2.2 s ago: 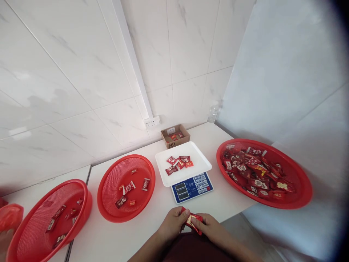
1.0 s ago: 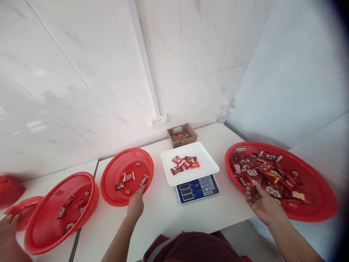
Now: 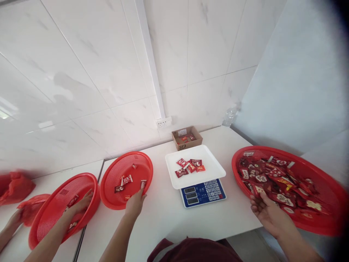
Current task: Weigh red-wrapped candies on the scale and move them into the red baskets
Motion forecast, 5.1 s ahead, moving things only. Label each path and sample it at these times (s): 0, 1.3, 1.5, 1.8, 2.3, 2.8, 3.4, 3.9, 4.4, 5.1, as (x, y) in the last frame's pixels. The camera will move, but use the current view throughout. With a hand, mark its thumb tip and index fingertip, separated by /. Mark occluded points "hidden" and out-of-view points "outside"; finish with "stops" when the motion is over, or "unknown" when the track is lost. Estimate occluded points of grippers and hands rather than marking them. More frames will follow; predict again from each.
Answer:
red plastic basket: (127, 180) (128, 178) (129, 173) (130, 173) (130, 173) (130, 173) (130, 173) (130, 173) (130, 176) (119, 204)
red candy with cream label: (258, 192) (250, 191) (250, 192) (206, 205) (203, 218) (205, 219) (204, 222) stops
left hand: (144, 195)/(142, 191) (144, 194)/(144, 191) (147, 191)/(146, 181) (198, 203)/(200, 201) (202, 207)/(198, 215) (201, 205)/(197, 215) (204, 210)/(199, 213) (189, 203)/(189, 207) (136, 189)/(134, 188) (95, 201)/(92, 195)
right hand: (257, 196)/(257, 196) (248, 195)/(248, 195) (246, 195)/(247, 196) (206, 206)/(210, 216) (201, 214)/(204, 230) (203, 213)/(205, 223) (202, 216)/(208, 230) stops

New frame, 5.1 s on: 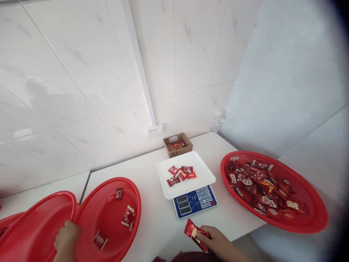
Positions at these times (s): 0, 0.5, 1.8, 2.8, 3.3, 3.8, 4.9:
red plastic basket: (106, 222) (111, 238) (73, 235) stops
red plastic basket: (37, 229) (71, 202) (132, 185) stops
dark red candy with white print: (173, 181) (173, 181) (176, 180) (147, 178) (133, 177) stops
red candy with white ends: (173, 170) (173, 170) (173, 170) (173, 170) (173, 170) (168, 170) (136, 190)
small red candy with gold print: (183, 176) (183, 176) (183, 176) (183, 176) (183, 176) (183, 176) (177, 181)
left hand: (77, 221)/(74, 214) (82, 224)/(91, 209) (175, 183)/(175, 176) (172, 191)/(177, 186) (161, 178)/(166, 171) (167, 174)/(168, 167) (175, 184)/(178, 176)
right hand: (193, 231)/(201, 243) (193, 231)/(201, 243) (192, 228)/(199, 240) (193, 229)/(199, 242) (196, 224)/(202, 237) (199, 225)/(206, 239) (194, 229)/(200, 241)

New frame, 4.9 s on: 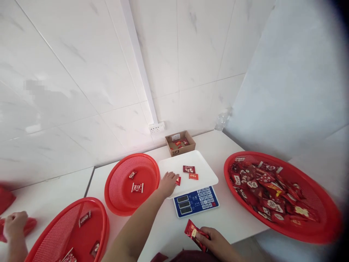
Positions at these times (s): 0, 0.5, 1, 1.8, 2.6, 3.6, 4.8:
red candy with cream label: (195, 234) (196, 233) (201, 233) (196, 220) (184, 163) stops
small red candy with gold print: (178, 180) (157, 179) (137, 177) stops
dark brown-red candy: (189, 169) (189, 169) (192, 169) hidden (127, 185) stops
small orange-red candy: (194, 176) (194, 176) (195, 175) hidden (147, 171) stops
left hand: (176, 183)/(179, 176) (153, 171)/(152, 164) (194, 177)/(197, 171) (145, 189)/(139, 181) (149, 202)/(148, 199) (198, 213)/(198, 209) (199, 203)/(196, 200)
right hand: (193, 231)/(199, 243) (194, 231)/(200, 243) (200, 229)/(206, 243) (194, 219)/(198, 228) (233, 196)/(229, 191) (267, 210)/(254, 195) (210, 207)/(204, 202)

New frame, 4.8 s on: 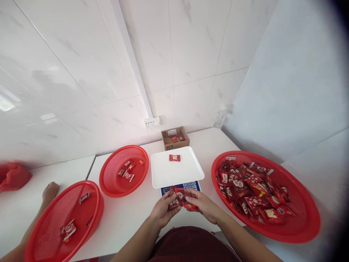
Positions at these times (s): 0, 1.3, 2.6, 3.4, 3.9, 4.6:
small orange-red candy: (191, 207) (184, 172) stops
red candy with round white logo: hidden (182, 189) (174, 176) stops
dark red patterned candy: (177, 194) (166, 194) (173, 222) (172, 224) (176, 216) (177, 195)
maroon candy with white characters: (174, 202) (168, 204) (166, 231) (167, 236) (173, 228) (152, 221)
left hand: (177, 193)/(176, 191) (168, 195)/(167, 195) (171, 221)/(169, 221) (173, 227)/(170, 229) (177, 217)/(174, 221) (148, 218)/(147, 213)
right hand: (185, 197)/(182, 194) (181, 187)/(183, 188) (170, 222)/(171, 228) (173, 222)/(173, 233) (176, 213)/(177, 225) (172, 193)/(172, 194)

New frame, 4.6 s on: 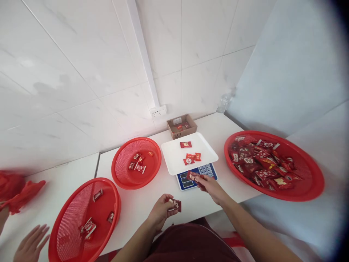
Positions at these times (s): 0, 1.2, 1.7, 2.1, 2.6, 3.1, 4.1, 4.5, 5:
dark red patterned candy: (195, 178) (187, 151) stops
maroon candy with white characters: (175, 205) (178, 156) stops
red candy with white label: hidden hidden hidden hidden hidden hidden (261, 173) (217, 214) (213, 215)
left hand: (176, 202)/(172, 198) (175, 202)/(174, 202) (178, 195)/(177, 204) (187, 216)/(186, 220) (180, 215)/(179, 217) (210, 230)/(207, 228) (210, 211)/(207, 208) (219, 214)/(214, 214) (218, 218)/(212, 218)
right hand: (194, 176)/(193, 177) (193, 203)/(192, 206) (209, 227)/(212, 233) (208, 229)/(210, 235) (200, 237)/(204, 252) outside (258, 173)/(253, 170) (219, 220)/(208, 201) (215, 221)/(218, 227)

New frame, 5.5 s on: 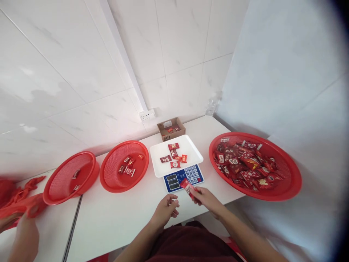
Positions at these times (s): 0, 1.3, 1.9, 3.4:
red candy with white label: (189, 188) (173, 148) (178, 151) (178, 151)
left hand: (180, 201)/(178, 200) (162, 198)/(162, 198) (172, 201)/(171, 202) (177, 206)/(175, 206)
right hand: (189, 188)/(192, 197) (170, 152)/(170, 146) (217, 173)/(216, 168) (223, 172)/(221, 172)

